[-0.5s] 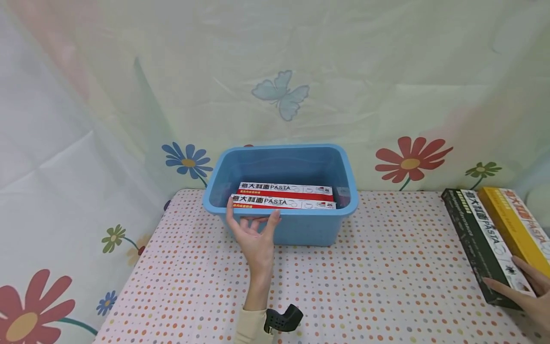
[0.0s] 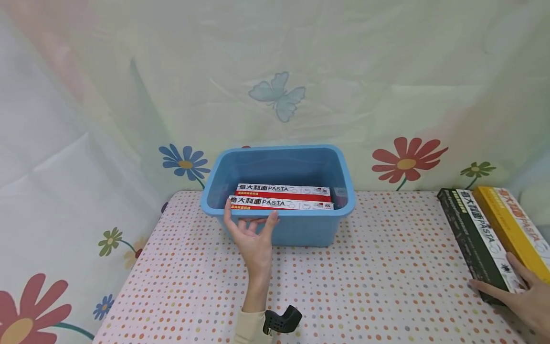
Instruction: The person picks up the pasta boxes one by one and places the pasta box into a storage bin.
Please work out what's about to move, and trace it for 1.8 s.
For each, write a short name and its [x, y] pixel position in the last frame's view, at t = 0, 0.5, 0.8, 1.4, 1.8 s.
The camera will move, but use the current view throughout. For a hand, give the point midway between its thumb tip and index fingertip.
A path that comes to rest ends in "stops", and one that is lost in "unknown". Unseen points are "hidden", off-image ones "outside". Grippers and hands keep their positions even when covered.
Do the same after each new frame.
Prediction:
black and white pasta box: [479, 243] [475, 242] [451, 226] [361, 162] [303, 165]

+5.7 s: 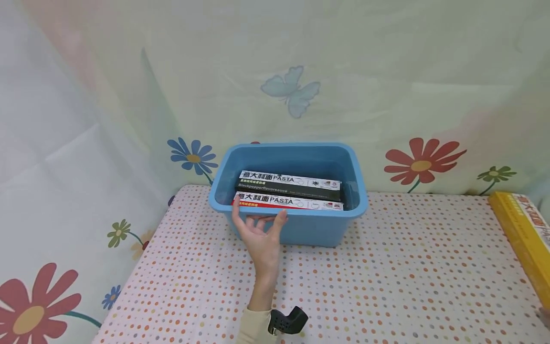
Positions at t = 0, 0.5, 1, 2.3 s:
yellow and white pasta box: [530, 243] hidden hidden [284, 186]

